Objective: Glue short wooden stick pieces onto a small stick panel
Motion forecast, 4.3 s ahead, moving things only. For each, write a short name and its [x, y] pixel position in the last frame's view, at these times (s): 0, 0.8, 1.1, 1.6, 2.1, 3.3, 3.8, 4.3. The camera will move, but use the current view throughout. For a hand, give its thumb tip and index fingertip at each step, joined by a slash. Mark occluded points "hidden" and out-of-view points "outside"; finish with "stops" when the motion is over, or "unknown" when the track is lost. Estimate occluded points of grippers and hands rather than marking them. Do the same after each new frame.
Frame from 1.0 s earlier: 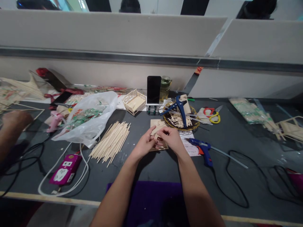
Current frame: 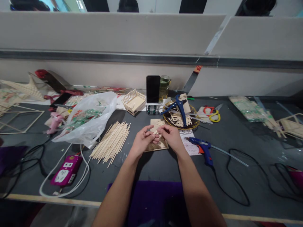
small narrow wooden stick panel: [157, 132] [156, 129] [155, 128] [154, 129] [154, 129] [154, 129] [152, 127] [151, 127]
left hand: [159, 134]/[155, 127] [155, 131]/[154, 129] [153, 129]/[153, 127] [153, 129]/[152, 127] [153, 131]/[151, 129] [152, 130]/[150, 129] [148, 128]/[148, 124] [148, 128]/[146, 124]
right hand: [158, 129]/[158, 131] [159, 128]/[158, 128] [161, 127]/[158, 125] [159, 129]/[155, 125] [158, 128]/[155, 128] [158, 128]/[155, 125] [156, 128]/[156, 126] [155, 129]/[154, 128]

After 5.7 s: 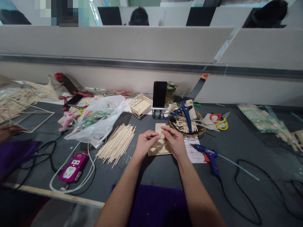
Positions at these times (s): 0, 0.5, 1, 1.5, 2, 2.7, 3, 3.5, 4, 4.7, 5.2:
blue hot glue gun: [211, 154] [211, 154] [211, 154] [211, 154] [210, 156] [209, 146] [208, 139] [180, 140] [177, 141] [178, 141] [180, 141]
right hand: [163, 132]/[162, 128] [165, 130]/[164, 130] [164, 131]/[163, 130] [164, 131]/[163, 131] [213, 162]/[216, 163] unknown

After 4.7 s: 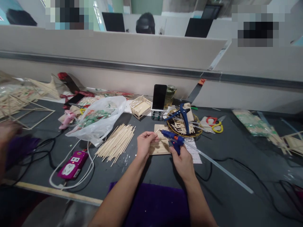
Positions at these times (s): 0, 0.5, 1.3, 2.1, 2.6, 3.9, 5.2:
blue hot glue gun: [176, 141] [178, 140] [186, 139] [203, 153] stops
small narrow wooden stick panel: [158, 132] [158, 133] [157, 131] [164, 134] [168, 138] stops
left hand: [158, 133]/[156, 134] [158, 133]/[156, 134] [156, 132]/[155, 133] [162, 135]/[160, 135] [166, 138]/[164, 139] [166, 142]/[165, 140] [165, 142]/[164, 139]
right hand: [172, 147]/[172, 143] [173, 146]/[174, 143] [179, 144]/[180, 142] [178, 139]/[175, 135] [174, 139]/[172, 137] [175, 139]/[174, 135] [174, 140]/[172, 137]

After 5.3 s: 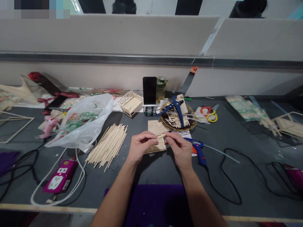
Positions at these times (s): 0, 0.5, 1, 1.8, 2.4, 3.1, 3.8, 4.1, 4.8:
left hand: [157, 142]/[157, 138] [159, 143]/[162, 143] [159, 138]/[157, 137] [157, 136]/[156, 138] [158, 137]/[157, 138] [161, 139]/[157, 140] [160, 139]/[157, 140] [160, 139]/[157, 140] [162, 143]/[160, 143]

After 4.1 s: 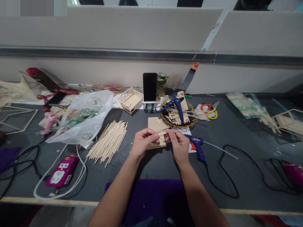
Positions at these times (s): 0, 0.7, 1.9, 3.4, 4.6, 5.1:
small narrow wooden stick panel: [162, 133] [163, 135] [163, 135] [162, 132] [142, 122] [135, 121]
left hand: [160, 135]/[157, 136] [162, 139]/[160, 139] [163, 139]/[159, 138] [159, 135]/[157, 135] [141, 124]/[139, 125] [133, 123]/[133, 124]
right hand: [170, 131]/[165, 132] [172, 132]/[165, 132] [168, 131]/[166, 133] [169, 131]/[169, 131] [181, 118]/[181, 122] [141, 101]/[139, 101]

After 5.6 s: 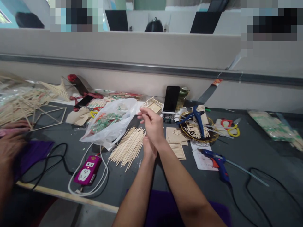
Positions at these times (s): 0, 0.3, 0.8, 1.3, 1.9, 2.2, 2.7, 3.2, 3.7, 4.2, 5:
small narrow wooden stick panel: [162, 130] [164, 130] [173, 135] [174, 135] [175, 136] [175, 136] [175, 136] [175, 136] [175, 136] [176, 137] [185, 139]
left hand: [157, 132]/[157, 132] [162, 132]/[161, 133] [171, 137]/[168, 137] [172, 138]/[170, 137] [172, 139]/[170, 136] [173, 139]/[171, 137] [174, 139]/[171, 137] [172, 138]/[170, 137] [172, 138]/[170, 136] [174, 140]/[172, 138] [151, 128]/[149, 126]
right hand: [143, 115]/[137, 109] [183, 124]/[180, 126] [179, 137]/[175, 133] [181, 136]/[176, 135] [181, 136]/[179, 134] [181, 135]/[180, 134] [180, 136]/[179, 135] [181, 136]/[180, 135] [181, 136]/[179, 134] [181, 136]/[180, 135] [186, 134]/[186, 135]

